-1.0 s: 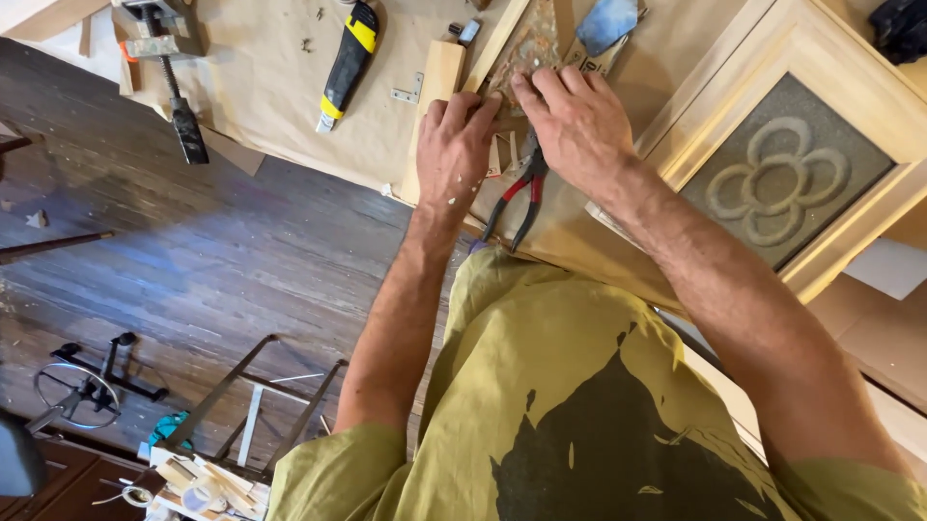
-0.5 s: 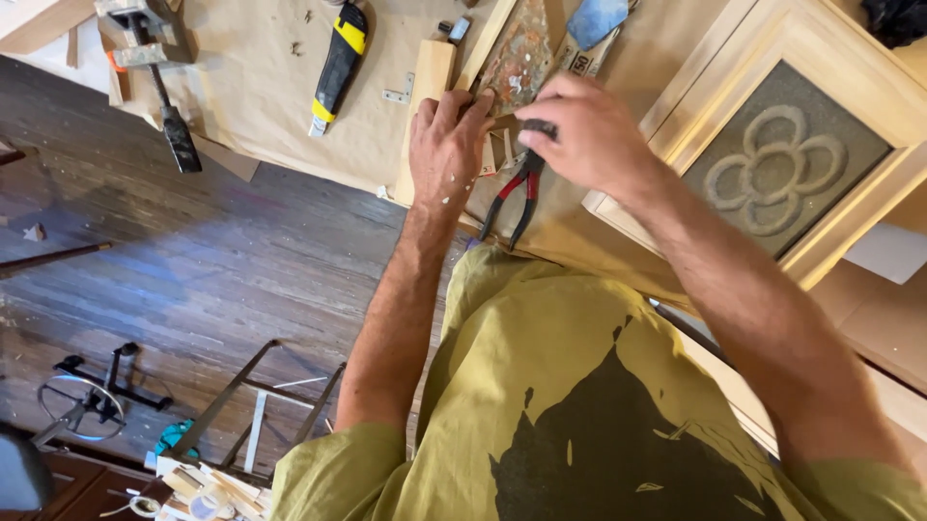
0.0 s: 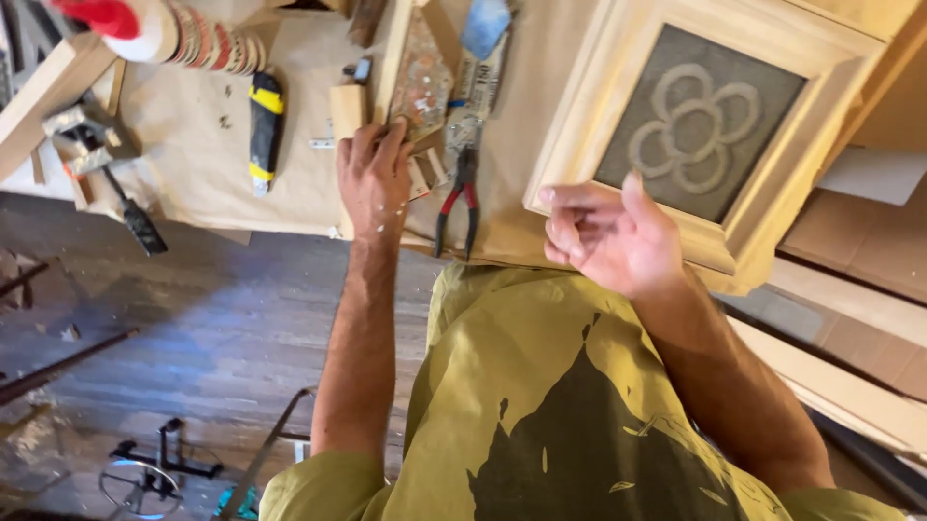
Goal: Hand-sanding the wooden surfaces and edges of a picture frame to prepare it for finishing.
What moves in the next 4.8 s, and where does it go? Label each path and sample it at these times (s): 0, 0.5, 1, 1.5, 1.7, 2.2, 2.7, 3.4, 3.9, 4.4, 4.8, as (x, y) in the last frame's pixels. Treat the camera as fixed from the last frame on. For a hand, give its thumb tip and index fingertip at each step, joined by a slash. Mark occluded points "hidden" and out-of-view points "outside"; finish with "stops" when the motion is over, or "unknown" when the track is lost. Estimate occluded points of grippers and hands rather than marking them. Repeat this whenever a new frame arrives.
white glue bottle with red nozzle: (181, 35) (181, 35) (181, 35) (264, 95) (291, 138) (290, 112) (284, 104) (286, 107) (282, 109) (284, 111) (250, 130)
left hand: (412, 141)/(404, 123) (409, 145)/(401, 126) (242, 98)/(160, 92) (308, 87)/(272, 4) (331, 132)/(337, 73) (330, 135)/(356, 60) (332, 121)/(358, 55) (330, 123)/(352, 63) (318, 141)/(345, 68) (335, 129)/(349, 70) (293, 105)/(279, 49)
right hand: (638, 182)/(547, 201) (631, 296)/(619, 310) (572, 285)/(581, 324) (540, 270)/(535, 289) (530, 274)/(539, 286) (539, 283)/(548, 292) (536, 286)/(547, 294) (500, 288)/(507, 279) (456, 213)/(458, 168) (418, 163)/(408, 97) (430, 154)/(408, 105)

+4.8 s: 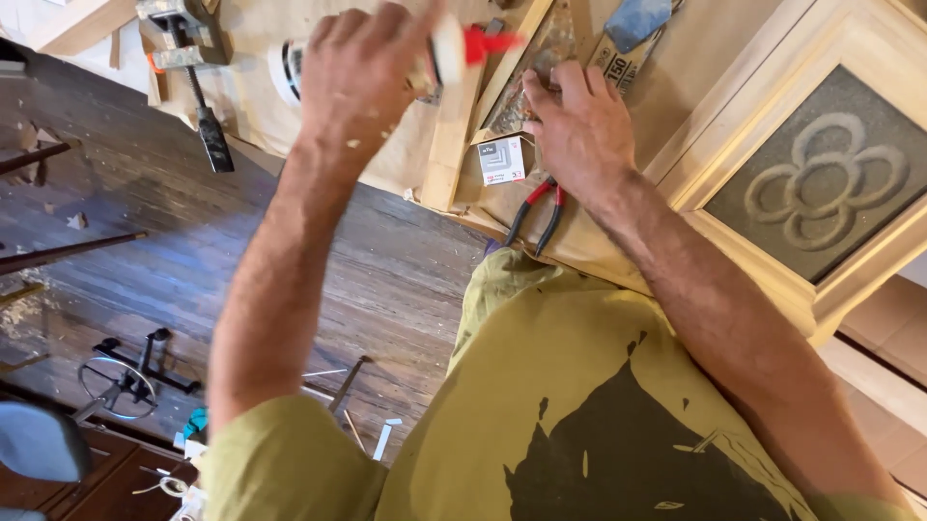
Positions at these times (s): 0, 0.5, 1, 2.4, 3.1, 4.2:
white glue bottle with red nozzle: (371, 64) outside (340, 0) hidden hidden hidden
left hand: (423, 49)/outside outside (316, 52)/(304, 57) (654, 280)/(680, 251) stops
right hand: (534, 135)/(530, 78) (616, 198)/(604, 149) (811, 335)/(841, 296) (796, 341)/(833, 291) (813, 336)/(818, 306) (828, 347)/(817, 307)

